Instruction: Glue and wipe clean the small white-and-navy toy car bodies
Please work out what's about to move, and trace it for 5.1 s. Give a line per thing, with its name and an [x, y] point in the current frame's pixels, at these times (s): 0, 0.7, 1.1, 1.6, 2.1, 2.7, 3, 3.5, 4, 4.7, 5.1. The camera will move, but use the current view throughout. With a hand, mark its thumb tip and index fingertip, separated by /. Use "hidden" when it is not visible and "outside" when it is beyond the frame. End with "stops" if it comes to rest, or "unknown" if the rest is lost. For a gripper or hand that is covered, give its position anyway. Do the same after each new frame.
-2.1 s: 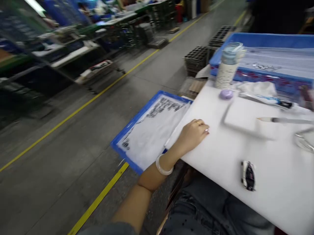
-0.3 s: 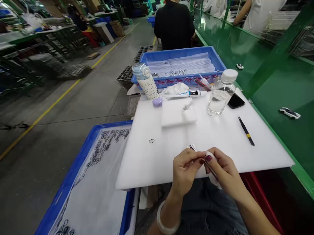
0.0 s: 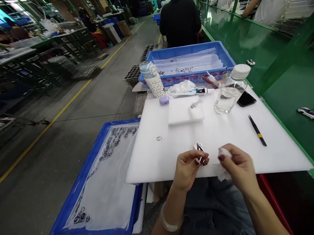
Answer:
white-and-navy toy car body: [200, 151] [200, 151] [200, 151] [200, 153] [201, 153] [200, 153] [204, 156] stops
white wiping cloth: [224, 163] [205, 164] [269, 153] [212, 153] [211, 154] [210, 153] [215, 158] [214, 158] [214, 158] [215, 147] [210, 163]
left hand: [201, 160]/[203, 156] [200, 161]/[199, 158] [198, 161]/[198, 157] [201, 158]/[201, 150] [199, 158]/[199, 149] [200, 159]/[200, 145] [205, 159]/[202, 147] [200, 156]/[201, 148] [200, 157]/[202, 148] [199, 158]/[202, 150] [198, 157]/[202, 151]
right hand: [214, 155]/[214, 160] [210, 169]/[205, 170] [287, 142]/[285, 153] [209, 152]/[208, 154] [208, 153]/[208, 155] [208, 154]/[209, 154] [216, 160]/[213, 157] [213, 162]/[210, 158] [212, 162]/[210, 158] [215, 151]/[213, 147] [214, 162]/[209, 158]

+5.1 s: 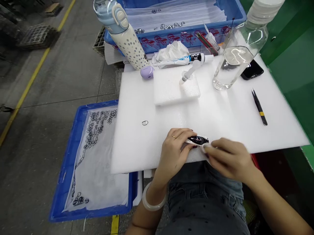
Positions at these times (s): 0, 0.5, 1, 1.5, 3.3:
white-and-navy toy car body: [198, 140] [197, 138] [248, 125] outside outside
white-and-navy toy car body: hidden hidden outside outside [201, 138]
white wiping cloth: [206, 148] [233, 109] stops
clear glue syringe: [191, 70] [191, 70] [191, 70] [191, 70] [253, 124]
left hand: [193, 141]/[198, 134] [194, 139]/[198, 133] [188, 141]/[190, 129] [192, 145]/[196, 137] [201, 145]/[204, 135]
right hand: [211, 147]/[206, 143] [204, 143]/[204, 138] [236, 129]/[245, 109] outside outside/[241, 144]

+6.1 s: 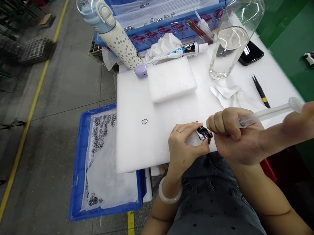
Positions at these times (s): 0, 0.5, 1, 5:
white-and-navy toy car body: [204, 134] [203, 139] [206, 137] [200, 128]
left hand: [203, 138]/[204, 126] [200, 143]/[204, 128] [201, 145]/[204, 127] [184, 136]/[188, 130]

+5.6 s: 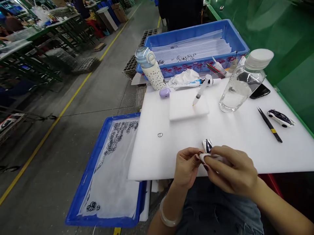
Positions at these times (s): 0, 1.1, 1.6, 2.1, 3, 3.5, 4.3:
white-and-navy toy car body: [208, 146] [208, 146] [211, 150] [211, 150] [214, 155] stops
white wiping cloth: [207, 157] [267, 161] [223, 149] [223, 150] [228, 155] [221, 156] [241, 132]
left hand: [203, 157]/[202, 153] [209, 156]/[213, 153] [209, 155]/[210, 145] [209, 155]/[210, 142] [213, 158]/[214, 146] [212, 159]/[212, 149] [215, 156]/[212, 150]
right hand: [213, 161]/[207, 160] [261, 150]/[255, 153] [218, 150]/[222, 153] [217, 152]/[222, 153] [223, 155]/[223, 153] [222, 157]/[219, 154] [229, 160]/[223, 155]

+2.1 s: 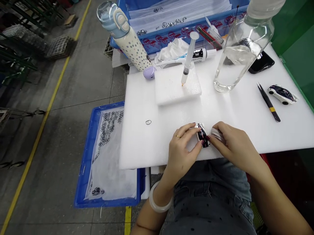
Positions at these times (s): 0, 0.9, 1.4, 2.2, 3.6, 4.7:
white-and-navy toy car body: [203, 135] [206, 139] [204, 140] [206, 140] [205, 139] [199, 127]
white wiping cloth: [216, 134] [222, 138] [214, 140] [237, 113] stops
left hand: [200, 140]/[201, 126] [205, 143]/[206, 130] [204, 143]/[203, 134] [207, 141]/[205, 135] [197, 141]/[201, 123] [192, 140]/[187, 116]
right hand: [210, 136]/[215, 137] [215, 139]/[215, 137] [215, 141]/[211, 138] [221, 144]/[215, 139] [206, 145]/[200, 126] [216, 128]/[197, 118]

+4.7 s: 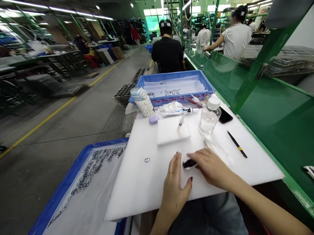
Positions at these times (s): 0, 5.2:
left hand: [185, 177]/[180, 155] [67, 182]/[65, 185]

